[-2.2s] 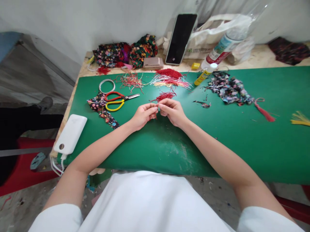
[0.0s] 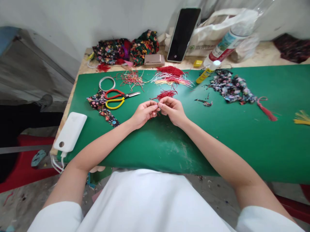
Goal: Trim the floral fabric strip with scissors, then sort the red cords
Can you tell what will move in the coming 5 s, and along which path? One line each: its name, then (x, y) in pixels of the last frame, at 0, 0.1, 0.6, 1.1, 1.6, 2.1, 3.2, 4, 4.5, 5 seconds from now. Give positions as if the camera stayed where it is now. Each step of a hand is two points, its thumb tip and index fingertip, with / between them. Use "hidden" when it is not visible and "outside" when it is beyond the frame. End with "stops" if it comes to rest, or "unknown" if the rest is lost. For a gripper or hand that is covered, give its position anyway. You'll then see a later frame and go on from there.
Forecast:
small bunch of red cords: (158, 107) (158, 107) (158, 107) (159, 108) (159, 108) (159, 108) (156, 107) (155, 126) (156, 110) (156, 113)
left hand: (161, 104)/(157, 106) (161, 104)/(157, 106) (162, 104)/(158, 106) (162, 105)/(158, 107) (163, 106)/(159, 108) (162, 106)/(159, 107) (156, 103)/(156, 105) (166, 116)/(164, 120) (159, 104)/(157, 106) (160, 106)/(159, 107)
right hand: (158, 104)/(159, 105) (158, 103)/(159, 105) (158, 104)/(160, 105) (159, 105)/(158, 103) (157, 107)/(158, 105) (158, 105)/(160, 106) (162, 102)/(160, 102) (160, 103)/(160, 105) (165, 98)/(165, 103) (159, 104)/(161, 109)

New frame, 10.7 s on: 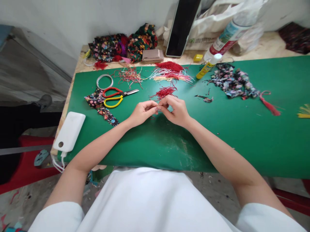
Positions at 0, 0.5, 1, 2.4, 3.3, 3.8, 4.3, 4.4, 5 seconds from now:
small bunch of red cords: (155, 113) (152, 113) (149, 107) (150, 113) stops
left hand: (163, 107)/(159, 110) (159, 105)/(157, 106) (148, 97)/(147, 98) (152, 100)/(149, 102) (150, 99)/(151, 99) (153, 100)/(153, 101) (162, 104)/(156, 106) (162, 104)/(156, 106) (159, 103)/(155, 106)
right hand: (157, 105)/(160, 109) (154, 106)/(155, 110) (151, 114)/(154, 118) (158, 101)/(158, 102) (155, 109)/(155, 111) (156, 108)/(157, 113) (157, 102)/(159, 105) stops

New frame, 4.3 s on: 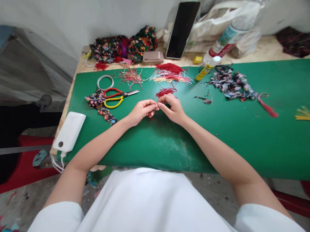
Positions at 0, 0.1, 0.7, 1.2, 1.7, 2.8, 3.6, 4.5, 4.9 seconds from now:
left hand: (162, 104)/(156, 107) (162, 105)/(156, 107) (159, 104)/(155, 106) (156, 105)/(155, 107) (158, 106)/(155, 107) (151, 100)/(150, 101) (157, 104)/(153, 106) (165, 106)/(156, 110) (165, 105)/(157, 111)
right hand: (157, 103)/(159, 106) (157, 103)/(159, 106) (157, 103)/(160, 106) (157, 104)/(159, 107) (157, 104)/(159, 107) (153, 111)/(154, 115) (155, 108)/(158, 107) stops

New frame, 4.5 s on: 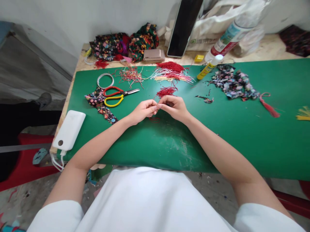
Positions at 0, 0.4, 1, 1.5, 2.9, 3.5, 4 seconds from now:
left hand: (166, 105)/(156, 109) (166, 104)/(158, 110) (163, 105)/(157, 108) (160, 107)/(157, 108) (157, 104)/(156, 106) stops
right hand: (156, 107)/(159, 107) (155, 105)/(160, 106) (156, 106)/(160, 107) (156, 107)/(160, 107) (167, 94)/(166, 92) (163, 100)/(160, 102) (158, 104)/(156, 105)

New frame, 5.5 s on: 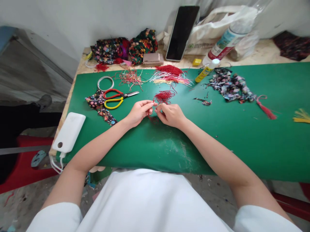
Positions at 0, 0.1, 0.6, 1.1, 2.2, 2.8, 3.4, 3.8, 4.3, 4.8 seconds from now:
left hand: (155, 103)/(155, 104) (155, 103)/(155, 104) (155, 102)/(155, 104) (154, 103)/(156, 104) (154, 103)/(156, 105) (158, 105)/(156, 107) (157, 107)/(156, 109) (157, 107)/(155, 109) (158, 108)/(156, 111) (155, 104)/(153, 106)
right hand: (156, 110)/(158, 113) (156, 110)/(157, 114) (157, 112)/(156, 115) (158, 113)/(158, 117) (157, 115)/(158, 118) (159, 103)/(157, 100) (158, 106)/(155, 107) (157, 107)/(158, 108) (158, 110)/(159, 112) (157, 109)/(159, 110)

